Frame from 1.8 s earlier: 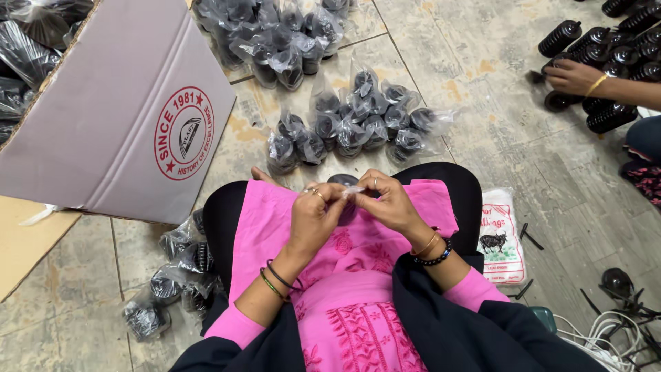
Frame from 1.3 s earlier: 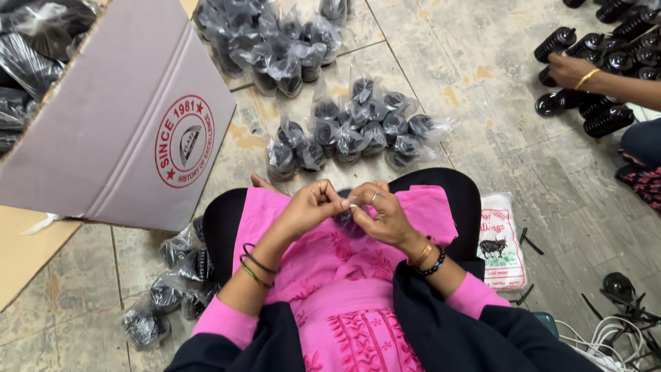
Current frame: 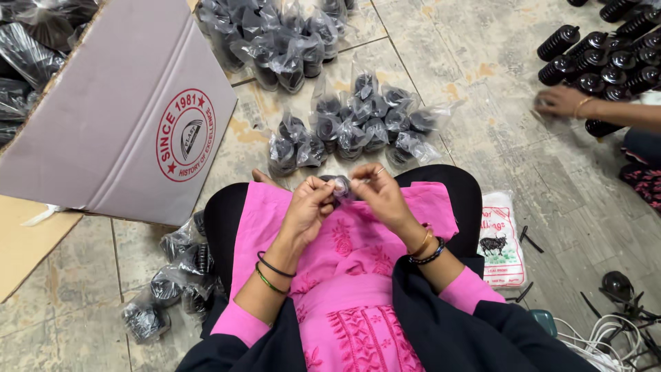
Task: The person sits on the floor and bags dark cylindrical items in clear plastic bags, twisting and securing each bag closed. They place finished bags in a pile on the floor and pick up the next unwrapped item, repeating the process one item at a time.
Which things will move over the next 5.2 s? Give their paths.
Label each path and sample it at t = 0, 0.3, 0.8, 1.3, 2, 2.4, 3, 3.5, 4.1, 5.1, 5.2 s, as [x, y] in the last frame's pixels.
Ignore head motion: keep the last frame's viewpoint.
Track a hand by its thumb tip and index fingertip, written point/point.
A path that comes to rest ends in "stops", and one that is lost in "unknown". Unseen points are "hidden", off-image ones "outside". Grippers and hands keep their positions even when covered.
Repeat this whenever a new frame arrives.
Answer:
black ribbed cylinder in clear bag: [336, 190] [339, 196] [330, 181] [334, 187] [346, 182] [342, 197] [339, 202] [339, 209] [291, 207] [123, 239] [123, 239]
black ribbed cylinder in clear bag: [311, 152] [311, 152] [311, 152] [311, 152] [311, 152] [311, 152] [311, 152] [311, 152] [311, 152] [324, 160] [330, 160]
left hand: [329, 182]/[322, 187] [336, 182]/[328, 186] [333, 178]/[326, 184] [319, 181]/[319, 190] [344, 189]/[338, 188] [333, 185]/[329, 191] [335, 199]/[335, 198] [329, 188]/[324, 192] [270, 203]/[268, 202] [313, 155]/[319, 157] [315, 155]/[321, 156]
right hand: [356, 182]/[357, 174] [344, 183]/[348, 179] [345, 188]/[344, 179] [356, 199]/[361, 198] [349, 191]/[344, 175] [341, 193]/[346, 185] [346, 207]/[350, 201] [343, 191]/[342, 184] [315, 215]/[316, 211] [311, 151]/[325, 141] [322, 152]/[331, 145]

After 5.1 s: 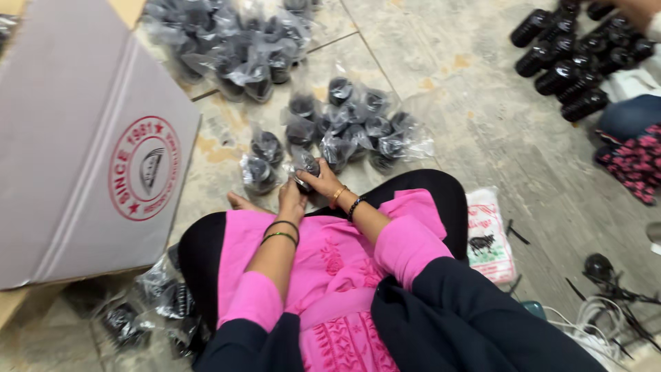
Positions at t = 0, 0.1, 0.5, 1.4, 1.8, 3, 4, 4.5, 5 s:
black ribbed cylinder in clear bag: [305, 172] [310, 172] [334, 178] [321, 204] [340, 202] [353, 249] [336, 235] [338, 240] [345, 251]
left hand: [292, 167]/[299, 168] [294, 167]/[300, 167] [306, 186]/[312, 188] [279, 189]/[287, 196] [305, 219]/[304, 212] [312, 236]/[317, 234] [319, 232]/[304, 234] [318, 245]/[306, 245] [335, 231]/[334, 243]
right hand: [290, 168]/[303, 153] [301, 168]/[310, 156] [329, 193]/[329, 173] [314, 229]/[322, 184] [345, 221]/[338, 185] [346, 245]/[334, 234] [363, 226]/[365, 219] [366, 223]/[370, 218] [350, 243]/[349, 236]

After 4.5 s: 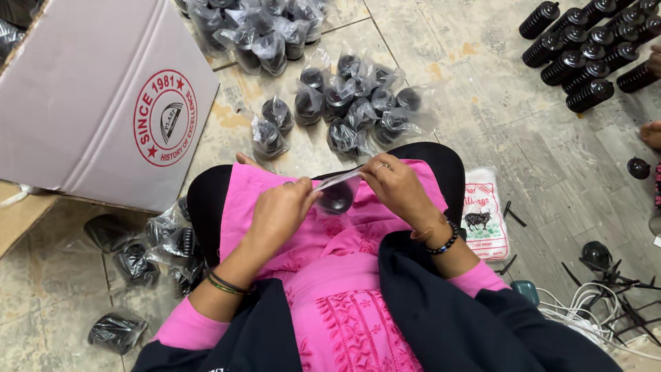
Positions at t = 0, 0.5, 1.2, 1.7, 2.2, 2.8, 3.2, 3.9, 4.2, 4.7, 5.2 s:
black ribbed cylinder in clear bag: [336, 196] [342, 208] [333, 180] [333, 200] [320, 171] [318, 175] [338, 203] [333, 189] [330, 203] [326, 195] [293, 206]
left hand: [316, 197]/[305, 198] [334, 189]/[333, 199] [329, 192]/[324, 194] [329, 188]/[322, 189] [321, 176]/[312, 179] [313, 181]/[308, 184] [332, 187]/[335, 185] [327, 184]/[324, 182] [328, 191]/[325, 188] [319, 177]/[324, 176] [275, 204]/[270, 205]
right hand: [362, 176]/[366, 171] [346, 194]/[345, 187] [339, 193]/[338, 188] [338, 192]/[338, 189] [330, 177]/[330, 166] [337, 171]/[343, 171] [340, 180]/[342, 178] [333, 189]/[336, 183] [334, 190]/[335, 187] [331, 178]/[332, 173] [305, 200]/[311, 196]

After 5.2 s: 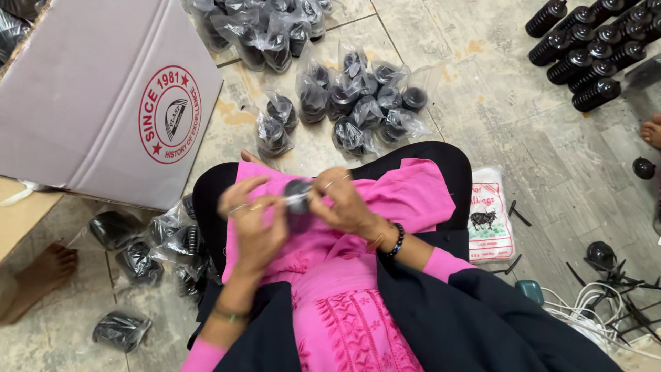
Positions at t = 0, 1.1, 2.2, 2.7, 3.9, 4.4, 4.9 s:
black ribbed cylinder in clear bag: [297, 205] [137, 251] stops
black ribbed cylinder in clear bag: [349, 135] [351, 140] [348, 145] [348, 154] [334, 165] [335, 179] [330, 202]
left hand: [281, 203]/[277, 204] [347, 150]/[348, 119] [333, 144]/[330, 145] [332, 125]/[330, 130] [327, 198]/[320, 188] [323, 186]/[309, 185] [307, 173]/[319, 178]
right hand: [312, 199]/[317, 195] [341, 148]/[361, 119] [332, 145]/[341, 114] [352, 147]/[348, 123] [375, 195]/[374, 187] [370, 175]/[372, 169] [355, 211]/[351, 204]

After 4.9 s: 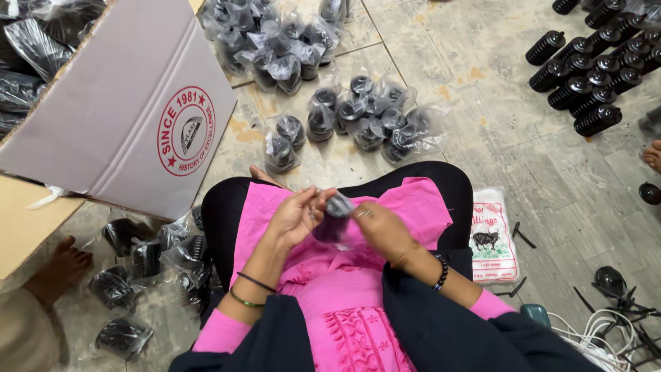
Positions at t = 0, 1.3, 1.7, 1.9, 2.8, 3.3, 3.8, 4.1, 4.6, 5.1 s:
black ribbed cylinder in clear bag: [334, 217] [350, 224] [344, 225] [337, 206] [346, 219] [344, 189] [347, 220] [340, 195] [335, 198] [330, 190]
left hand: [312, 188]/[323, 193] [341, 231]/[324, 229] [330, 229]/[318, 224] [320, 207]/[313, 211] [347, 192]/[334, 197] [340, 196]/[333, 199] [341, 202]/[333, 200] [340, 202]/[336, 202] [333, 195]/[326, 197] [328, 200]/[319, 201]
right hand: [358, 225]/[354, 218] [372, 188]/[380, 185] [372, 199]/[376, 194] [374, 192]/[380, 187] [352, 187]/[354, 180] [346, 196]/[345, 190] [348, 206]/[350, 204] [350, 201]/[352, 197] [341, 200]/[338, 190] [348, 196]/[350, 193]

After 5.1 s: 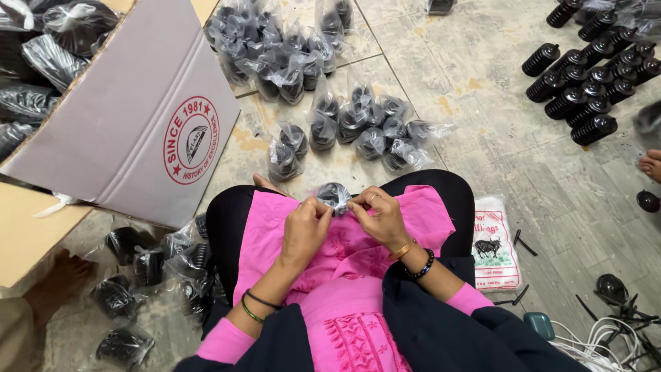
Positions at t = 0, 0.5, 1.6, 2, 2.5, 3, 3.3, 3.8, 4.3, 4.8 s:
black ribbed cylinder in clear bag: [333, 198] [331, 202] [342, 214] [348, 222] [337, 198] [288, 214] [242, 250] [151, 320] stops
black ribbed cylinder in clear bag: [283, 162] [283, 162] [283, 162] [283, 162] [283, 162] [283, 162] [283, 162] [280, 166] [300, 159] [347, 203]
left hand: [331, 208]/[323, 209] [332, 192]/[336, 193] [339, 200]/[339, 202] [343, 209]/[341, 205] [334, 199]/[337, 200] [268, 220]/[263, 218] [207, 221]/[178, 207] [294, 163]/[279, 157] [303, 153]/[299, 146] [329, 187]/[334, 183]
right hand: [351, 204]/[353, 201] [346, 210]/[351, 207] [345, 211]/[347, 204] [350, 210]/[350, 205] [341, 207]/[343, 199] [313, 212]/[316, 212] [336, 196]/[338, 194] [343, 193]/[344, 194] [305, 148]/[304, 148] [358, 181]/[351, 177]

